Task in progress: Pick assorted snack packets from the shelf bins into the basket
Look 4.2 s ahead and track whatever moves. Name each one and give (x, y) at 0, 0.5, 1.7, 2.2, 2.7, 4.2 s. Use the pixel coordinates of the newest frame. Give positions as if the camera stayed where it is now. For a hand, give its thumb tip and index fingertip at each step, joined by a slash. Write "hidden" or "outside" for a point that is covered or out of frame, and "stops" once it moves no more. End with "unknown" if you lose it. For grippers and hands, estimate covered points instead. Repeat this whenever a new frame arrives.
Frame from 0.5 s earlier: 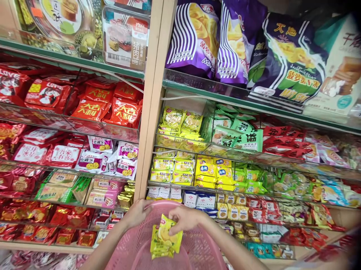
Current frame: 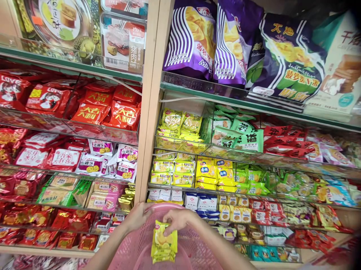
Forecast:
pink plastic basket: (166, 242) (167, 243) (169, 232) (167, 227) (166, 223) (166, 241)
yellow snack packet: (165, 238) (163, 237) (156, 236) (158, 234) (161, 231) (162, 238)
right hand: (165, 239)/(166, 231) (162, 256)/(160, 222) (158, 243)/(150, 224) (157, 191)/(155, 179) (174, 119)/(171, 104) (171, 206)/(169, 201)

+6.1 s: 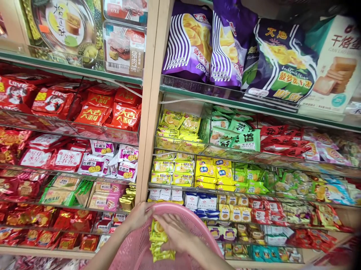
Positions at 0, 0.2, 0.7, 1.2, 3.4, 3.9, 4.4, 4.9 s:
pink plastic basket: (166, 241) (166, 238) (168, 231) (168, 225) (164, 238) (166, 245) (168, 249) (172, 238)
yellow snack packet: hidden hidden hidden hidden (159, 226) (158, 229) (161, 232) (163, 234)
left hand: (155, 208)/(160, 206) (155, 209)/(161, 206) (154, 209)/(158, 204) (156, 208)/(159, 206) (152, 200)/(151, 213) (154, 205)/(148, 219) (158, 206)/(154, 220) (159, 207)/(156, 220)
right hand: (161, 255)/(154, 215) (158, 253)/(153, 216) (158, 250)/(155, 214) (171, 143)/(166, 138) (161, 233)/(162, 224) (160, 234)/(159, 221) (160, 248)/(164, 226) (162, 250)/(165, 228)

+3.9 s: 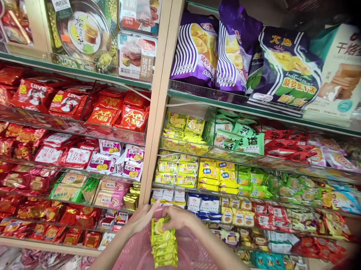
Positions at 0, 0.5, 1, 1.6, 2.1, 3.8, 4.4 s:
pink plastic basket: (169, 243) (171, 247) (175, 237) (174, 225) (169, 216) (168, 253) (168, 249)
yellow snack packet: (161, 228) (164, 231) (166, 232) (164, 227) (161, 220) (160, 226) hidden
yellow snack packet: hidden hidden hidden hidden hidden (170, 203) (159, 224)
left hand: (158, 204)/(152, 217) (161, 205)/(157, 219) (163, 206)/(160, 219) (158, 205)/(155, 217) (152, 203)/(149, 213) (154, 202)/(153, 212) (154, 201)/(154, 216)
right hand: (163, 233)/(162, 220) (163, 246)/(167, 225) (165, 249)/(168, 227) (185, 137)/(182, 133) (187, 128)/(191, 111) (172, 208)/(177, 201) (160, 230)/(161, 219)

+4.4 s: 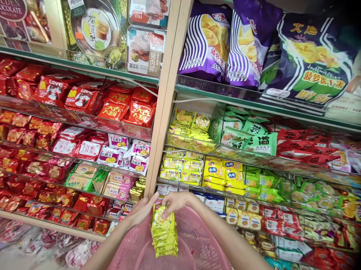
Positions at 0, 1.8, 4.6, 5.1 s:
pink plastic basket: (170, 241) hidden (178, 235) (199, 232)
yellow snack packet: (162, 217) hidden (178, 231) (198, 231)
right hand: (163, 223)/(165, 213) (190, 219)/(178, 220) unknown

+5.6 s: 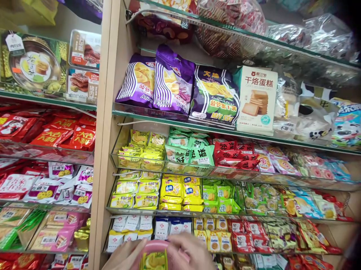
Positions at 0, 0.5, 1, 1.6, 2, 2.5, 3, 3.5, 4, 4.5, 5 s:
pink plastic basket: (158, 257) (159, 254) (157, 256) outside outside outside outside outside outside outside outside
yellow snack packet: (155, 261) (151, 254) (149, 255) (147, 252) (152, 255) (150, 260) (151, 262) (148, 265) stops
mint green snack packet: (202, 155) (199, 150) (190, 148) (167, 222) outside outside outside outside outside outside outside
left hand: (146, 241)/(146, 248) (143, 233)/(144, 243) (141, 233)/(141, 243) (144, 232)/(143, 247) (142, 235)/(142, 247) (141, 239)/(142, 247) (144, 238)/(143, 248) (139, 243)/(139, 250) (139, 242)/(137, 254) (137, 243)/(135, 258) (139, 242)/(139, 250)
right hand: (170, 250)/(162, 247) (181, 150)/(180, 149) (194, 139)/(194, 138) (174, 196)/(173, 199) (144, 264)/outside outside outside outside outside outside outside

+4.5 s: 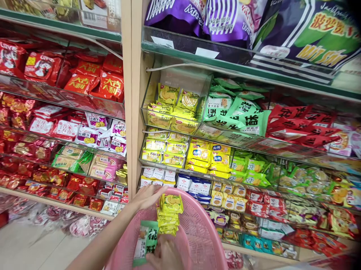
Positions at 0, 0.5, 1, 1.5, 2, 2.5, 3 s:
pink plastic basket: (168, 234) (169, 233) (168, 224) (170, 204) (175, 204) stops
mint green snack packet: (146, 243) (146, 242) (145, 235) hidden hidden hidden hidden
mint green snack packet: (254, 122) (254, 122) (254, 122) (254, 122) (254, 122) (238, 116) (230, 113)
left hand: (164, 189)/(162, 197) (166, 189)/(164, 193) (161, 190)/(162, 191) (162, 187)/(162, 190) (162, 186)/(162, 189) (160, 186)/(160, 186) (160, 186)/(160, 185)
right hand: (148, 257)/(152, 246) outside/(145, 233) (145, 256)/(144, 233) unknown

